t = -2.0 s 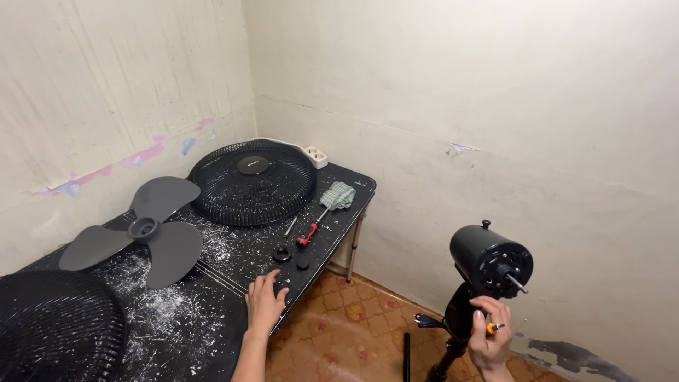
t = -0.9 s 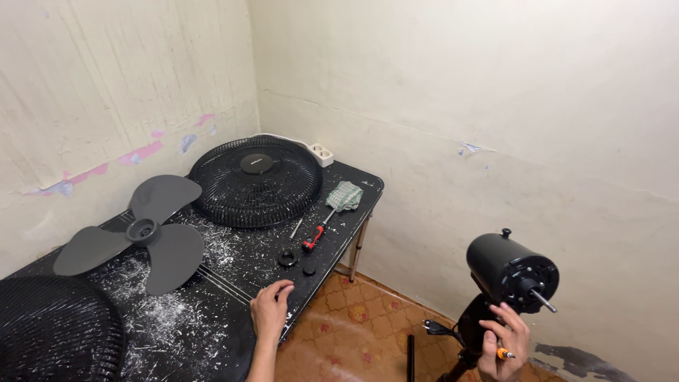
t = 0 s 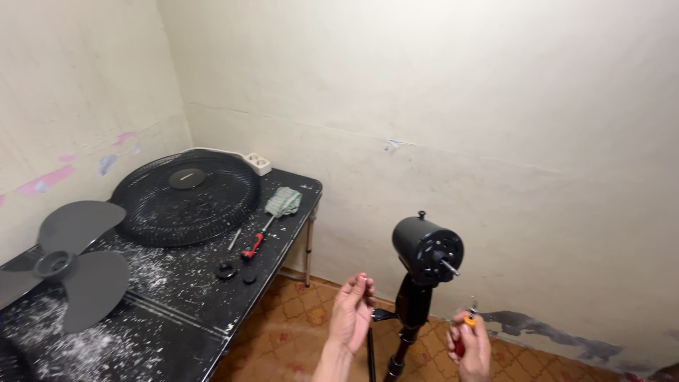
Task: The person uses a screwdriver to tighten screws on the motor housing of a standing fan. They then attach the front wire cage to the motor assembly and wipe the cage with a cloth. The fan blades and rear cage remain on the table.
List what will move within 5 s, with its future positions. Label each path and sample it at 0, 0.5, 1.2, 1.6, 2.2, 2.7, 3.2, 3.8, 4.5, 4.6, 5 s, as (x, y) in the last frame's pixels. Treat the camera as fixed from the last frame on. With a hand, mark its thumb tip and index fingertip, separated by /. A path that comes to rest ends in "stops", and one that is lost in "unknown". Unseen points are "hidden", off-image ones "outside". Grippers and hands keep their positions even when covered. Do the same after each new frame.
red and orange screwdriver: (467, 326) (458, 332) (458, 329) (459, 327) (454, 319) (445, 295) (442, 287) (444, 276) (446, 288) (446, 288) (438, 291)
black standing fan with motor housing: (424, 263) (424, 263) (424, 263) (424, 263) (424, 263) (424, 263) (424, 263) (424, 263) (423, 257) (422, 259) (406, 267)
small silver screw: (366, 279) (418, 280) (438, 284) (437, 283) (431, 284) (422, 268) (421, 264) (423, 261) (421, 265) (419, 266) (409, 273)
left hand: (359, 280)/(363, 278) (409, 281)/(417, 281) (430, 285)/(439, 286) (430, 285)/(439, 285) (424, 283)/(437, 282) (416, 269)/(427, 265) (417, 264)/(428, 263) (401, 283)/(404, 284) (428, 304)/(405, 286) (428, 305)/(405, 286) (415, 307)/(390, 291)
right hand: (465, 325)/(457, 317) (456, 339)/(456, 320) (454, 332)/(453, 319) (454, 329)/(459, 322) (452, 323)/(459, 315) (441, 302)/(449, 291) (438, 294)/(446, 281) (443, 281)/(454, 272) (445, 292)/(452, 285) (446, 292)/(454, 286) (440, 298)/(450, 291)

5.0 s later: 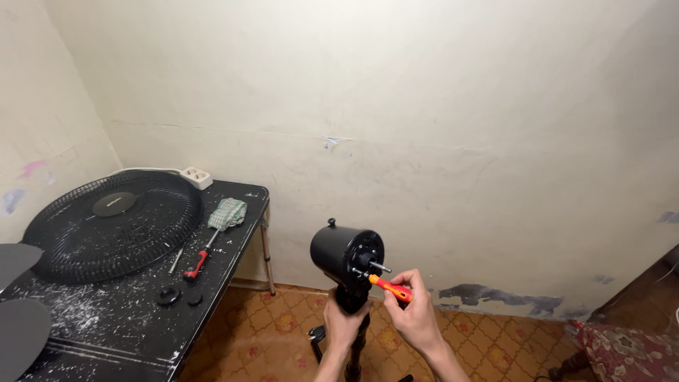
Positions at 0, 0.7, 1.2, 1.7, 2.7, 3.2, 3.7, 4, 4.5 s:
left hand: (370, 301)/(346, 289) (354, 285)/(350, 269) (353, 277)/(349, 276) (359, 286)/(349, 262) (358, 282)/(357, 277) stops
right hand: (387, 291)/(395, 282) (396, 296)/(394, 269) (399, 304)/(402, 276) (392, 301)/(402, 289) (393, 302)/(409, 301) (394, 307)/(403, 293) (394, 311)/(387, 291) (398, 307)/(395, 284) (382, 308)/(399, 296)

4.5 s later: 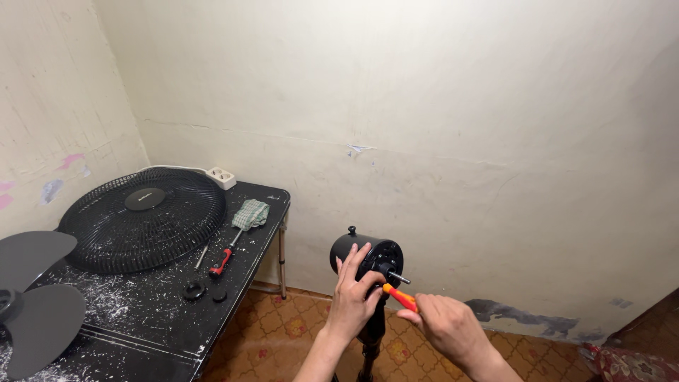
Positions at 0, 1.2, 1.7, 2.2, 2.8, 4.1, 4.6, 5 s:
left hand: (382, 289)/(380, 282) (367, 259)/(365, 234) (368, 257)/(375, 242) (393, 306)/(388, 283) (385, 301)/(375, 293) (378, 284)/(392, 287) (375, 287)/(385, 280) (379, 302)/(354, 304)
right hand: (403, 317)/(420, 306) (415, 302)/(403, 279) (395, 297)/(403, 295) (397, 300)/(403, 289) (430, 322)/(407, 293) (420, 317)/(400, 287) (412, 321)/(402, 286) (423, 313)/(405, 283)

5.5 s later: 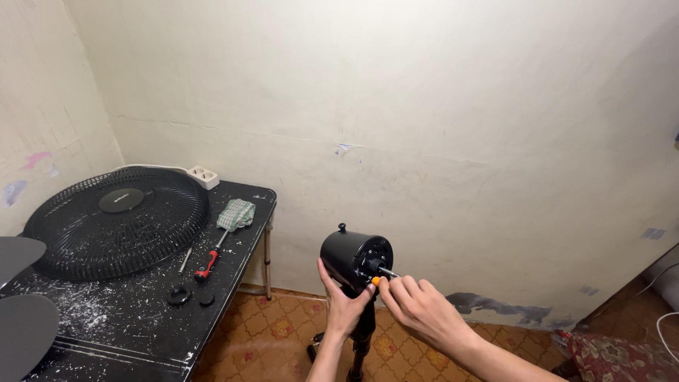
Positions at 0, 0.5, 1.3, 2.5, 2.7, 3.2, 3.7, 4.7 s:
red and orange screwdriver: (378, 281) (387, 285) (403, 308) (373, 293) (391, 294) (422, 303) (434, 282) (401, 240)
black standing fan with motor housing: (358, 268) (358, 270) (373, 284) (351, 278) (350, 278) (352, 275) (371, 263) (371, 255)
left hand: (372, 285)/(316, 257) (368, 291)/(317, 265) (363, 267)/(352, 239) (339, 248)/(325, 237) (311, 256)/(303, 244) (375, 307)/(341, 291) (377, 302)/(360, 277) (379, 289)/(371, 275)
right hand: (402, 302)/(389, 275) (391, 296)/(397, 275) (428, 322)/(414, 297) (372, 299)/(380, 292) (399, 300)/(390, 291) (405, 306)/(418, 310) (409, 287)/(417, 273) (382, 257)/(384, 224)

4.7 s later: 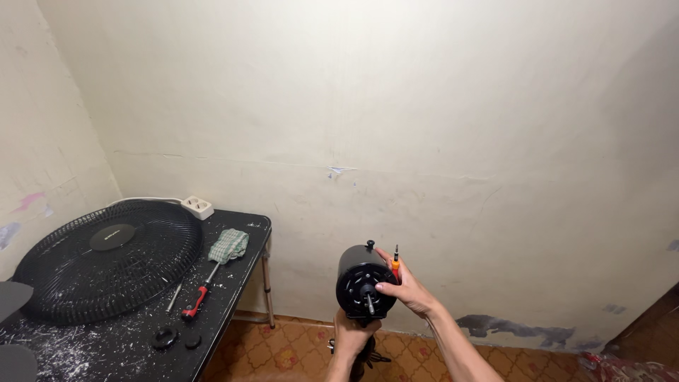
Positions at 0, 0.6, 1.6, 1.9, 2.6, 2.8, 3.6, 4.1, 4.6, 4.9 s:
red and orange screwdriver: (396, 268) (404, 319) (135, 376) outside stops
black standing fan with motor housing: (364, 286) (370, 286) (382, 290) (384, 287) (372, 288) (372, 286) (368, 297) (368, 298) (372, 300) (371, 304)
left hand: (377, 320)/(368, 305) (379, 331)/(344, 309) (152, 376)/outside (160, 369)/(131, 378) (370, 305)/(340, 250) (371, 310)/(347, 251) (383, 338)/(365, 307) (380, 322)/(371, 305) (386, 339)/(366, 309) (387, 348)/(363, 307)
right hand: (377, 287)/(380, 249) (401, 302)/(396, 309) (371, 314)/(380, 283) (383, 308)/(389, 280) (389, 283)/(401, 254) (386, 293)/(395, 255) (367, 278)/(363, 251) (366, 303)/(363, 283) (364, 271)/(360, 266) (394, 269)/(393, 254)

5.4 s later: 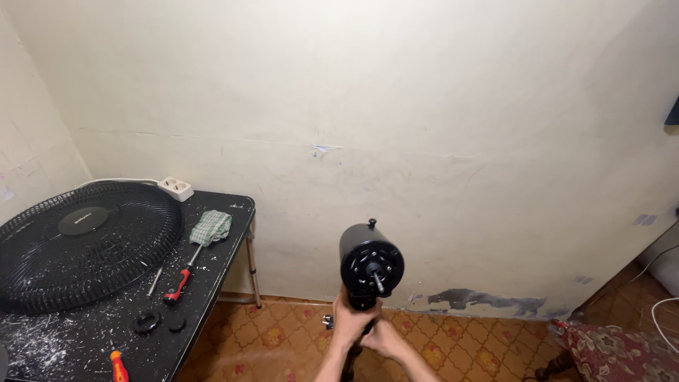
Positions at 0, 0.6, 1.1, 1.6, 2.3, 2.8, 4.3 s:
black standing fan with motor housing: (369, 270) (384, 269) (368, 264) (354, 269) (373, 278) hidden hidden
left hand: (380, 301)/(361, 276) (397, 304)/(373, 277) (374, 300)/(357, 276) (356, 308)/(337, 281) outside outside outside
right hand: (352, 338)/(358, 322) (365, 331)/(376, 306) (352, 327)/(363, 292) (341, 334)/(353, 296) (255, 368)/(257, 354) outside outside

